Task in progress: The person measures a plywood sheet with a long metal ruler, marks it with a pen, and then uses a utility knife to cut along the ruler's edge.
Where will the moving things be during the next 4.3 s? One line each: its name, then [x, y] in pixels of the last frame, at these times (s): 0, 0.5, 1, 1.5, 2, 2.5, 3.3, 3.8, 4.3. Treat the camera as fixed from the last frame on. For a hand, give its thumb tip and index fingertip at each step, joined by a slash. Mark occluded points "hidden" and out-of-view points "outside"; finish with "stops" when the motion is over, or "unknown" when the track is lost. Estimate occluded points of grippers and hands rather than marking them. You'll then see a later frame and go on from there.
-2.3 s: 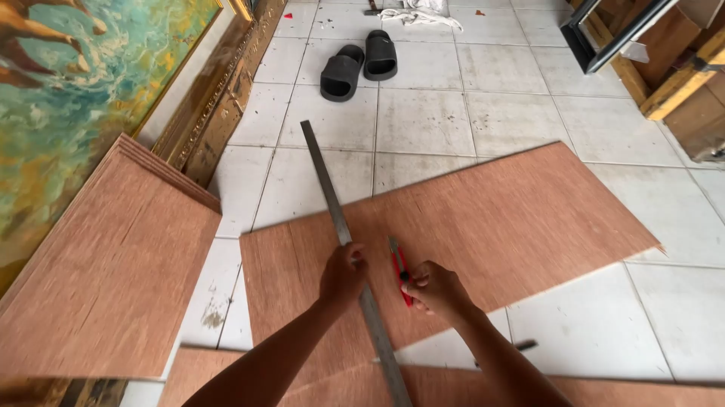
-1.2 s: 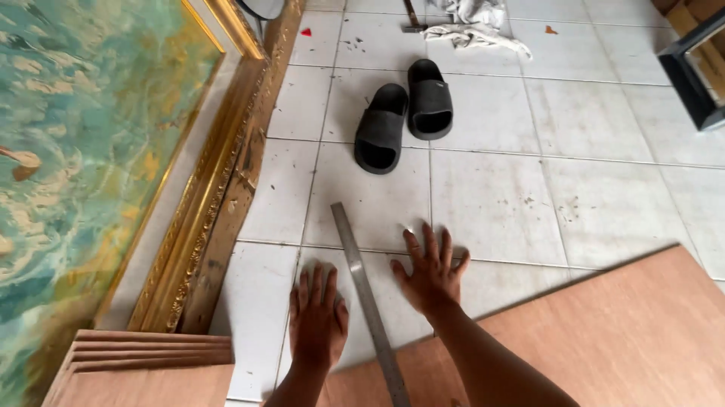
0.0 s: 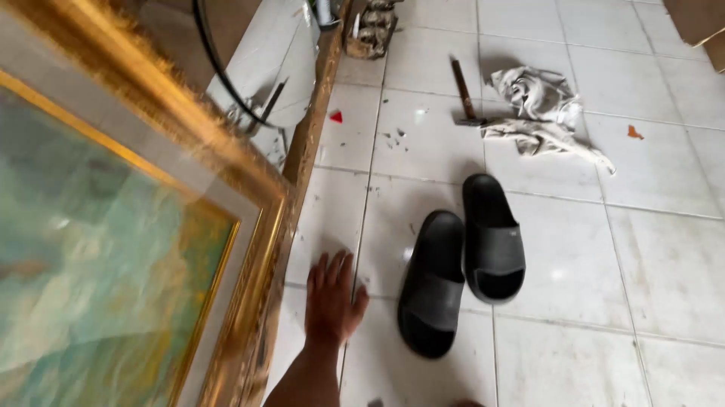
small red plastic triangle: [336, 116] [336, 116] [336, 116] hidden hidden hidden outside hidden hidden
left hand: [361, 287]/[349, 254] [370, 296]/[345, 264] [347, 279]/[345, 266] [366, 296]/[343, 253] [367, 300]/[346, 270] outside outside outside outside
right hand: [427, 387]/[434, 391] [343, 184]/[347, 149] [343, 154]/[333, 134] [336, 197]/[341, 189] [412, 399]/outside outside outside outside outside

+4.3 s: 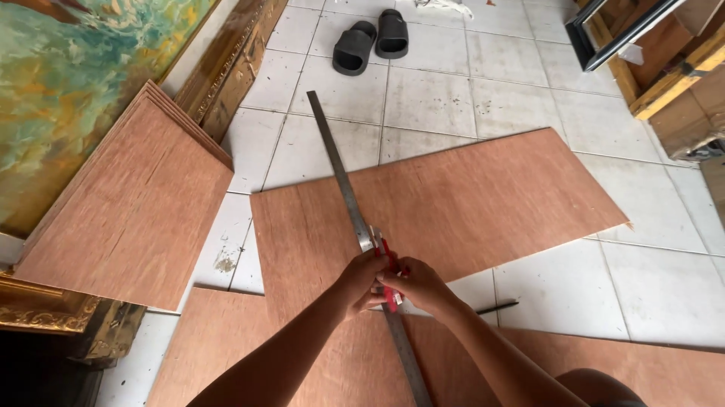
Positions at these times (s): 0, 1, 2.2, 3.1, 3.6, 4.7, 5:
red utility knife: [387, 275] [401, 285] [395, 301] [407, 312] stops
small red plastic triangle: hidden hidden [451, 291] [443, 266] stops
left hand: [389, 255]/[393, 255] [394, 263]/[417, 263] [394, 268]/[414, 277] [418, 284]/[426, 288] [413, 284]/[424, 288] [414, 284]/[426, 291] [417, 286]/[429, 298]
right hand: [373, 274]/[386, 275] [398, 290]/[408, 287] [441, 269]/[422, 276] [440, 262]/[430, 256] [438, 260]/[433, 253] [437, 261]/[436, 254] [430, 265]/[430, 257]

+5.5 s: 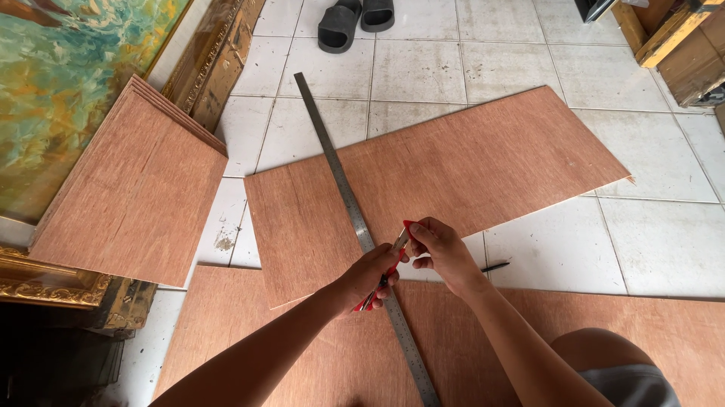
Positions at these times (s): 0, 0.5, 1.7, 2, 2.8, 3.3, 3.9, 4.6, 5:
long metal ruler: [365, 239] [365, 239] [365, 239] [365, 239] [365, 239] [365, 239] [365, 239] [359, 217] [358, 216]
red utility knife: [385, 271] [385, 269] [368, 276] [343, 278] [230, 321] [209, 346] [370, 253] [386, 274] [384, 274]
small red plastic triangle: [409, 227] [409, 227] [419, 237] [415, 233] [227, 275] [163, 320] stops
left hand: [398, 259]/[408, 261] [390, 282]/[409, 259] [379, 252]/[386, 254] [347, 257]/[353, 257] [238, 321]/[240, 321] [219, 346]/[221, 345] [369, 242]/[368, 240] [356, 211]/[343, 179] [359, 219]/[345, 175]
right hand: [409, 226]/[407, 238] [409, 227]/[408, 238] [422, 233]/[422, 243] [418, 237]/[416, 240] [230, 269]/[237, 272] [177, 286]/[193, 309] [358, 267]/[366, 251] [380, 294]/[393, 266] [379, 290]/[391, 264]

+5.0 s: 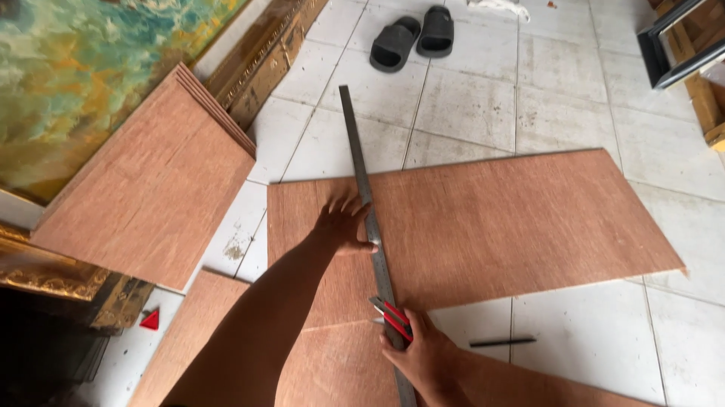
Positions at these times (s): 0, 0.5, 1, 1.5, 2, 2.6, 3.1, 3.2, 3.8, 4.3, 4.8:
long metal ruler: [376, 249] [377, 254] [376, 255] [376, 255] [376, 256] [377, 252] [374, 245] [374, 246] [373, 240] [372, 225] [371, 228]
red utility knife: [393, 319] [390, 326] [390, 327] [391, 327] [390, 327] [391, 327] [426, 292] [426, 265] [416, 230] [388, 186] [373, 183]
right hand: [384, 335]/[402, 310] [383, 342]/[399, 326] [386, 341]/[398, 327] [386, 344]/[398, 329] [386, 344]/[399, 329] [387, 343]/[399, 329] [430, 283]/[415, 284] [428, 262]/[415, 258] [417, 223]/[413, 224] [379, 194]/[387, 196] [372, 194]/[382, 196]

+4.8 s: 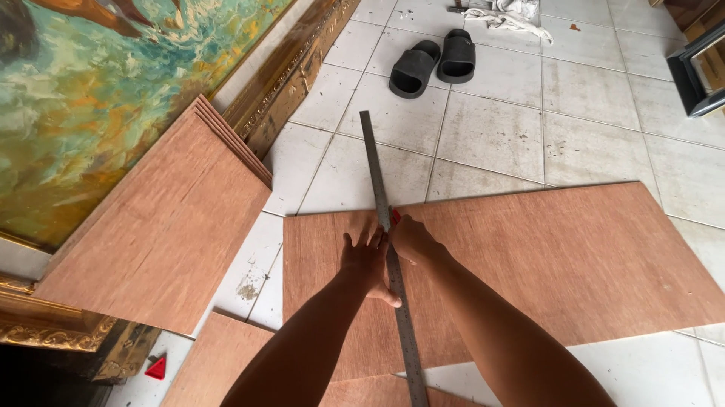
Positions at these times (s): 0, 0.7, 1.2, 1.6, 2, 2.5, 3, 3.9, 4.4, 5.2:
long metal ruler: [394, 269] [397, 283] [397, 297] [397, 301] [398, 302] [396, 294] [393, 263] [396, 285] [397, 304] [399, 318]
red utility knife: [395, 218] [405, 267] [415, 317] [420, 353] [427, 387] [443, 373] [405, 211] [413, 308] [427, 390] [407, 316]
left hand: [403, 308]/[388, 237] [392, 310]/[389, 238] [399, 305]/[384, 236] [403, 306]/[383, 237] [397, 310]/[383, 235] [396, 307]/[386, 232] [401, 306]/[385, 237] [400, 307]/[384, 241] [398, 309]/[385, 236] [320, 312]/[285, 281]
right hand: [394, 231]/[404, 232] [399, 284]/[412, 284] [411, 338]/[423, 338] [418, 379]/[428, 376] outside [440, 384]/[447, 405] [398, 219]/[406, 223] [410, 325]/[422, 331] outside [391, 350]/[417, 321]

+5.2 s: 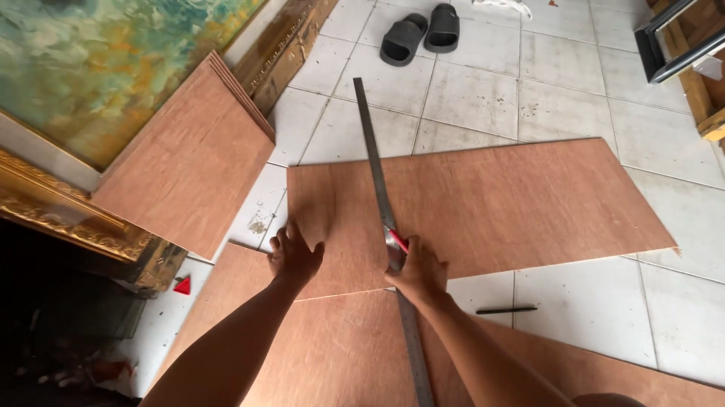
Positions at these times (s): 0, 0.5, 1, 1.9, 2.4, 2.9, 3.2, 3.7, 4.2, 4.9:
long metal ruler: [392, 244] [424, 243] [421, 243] [419, 239] [407, 213] [412, 225] [414, 231] [412, 227] [410, 219] [407, 212]
red utility knife: [399, 242] [430, 226] [428, 224] [440, 224] [415, 240] [437, 261] [436, 262] [422, 264] [416, 268] [330, 241]
small rectangular plywood panel: [340, 226] [345, 223] [356, 207] [317, 220] [333, 231] [322, 232] [324, 230] [326, 237] [316, 236] [222, 155]
left hand: [323, 246]/[292, 221] [311, 228]/[281, 225] [326, 189]/[321, 187] [282, 206]/[275, 216] [294, 215]/[287, 224] [276, 229]/[274, 238] [278, 227]/[278, 236] [278, 229]/[276, 239] [298, 230]/[268, 219] [200, 142]/[195, 120]
right hand: [385, 268]/[407, 247] [406, 257]/[433, 238] [401, 258]/[433, 235] [420, 243]/[433, 238] [393, 255]/[398, 251] [414, 259]/[417, 264] [416, 260]/[417, 262] [401, 272]/[410, 271] [404, 260]/[406, 262] [310, 245]/[315, 244]

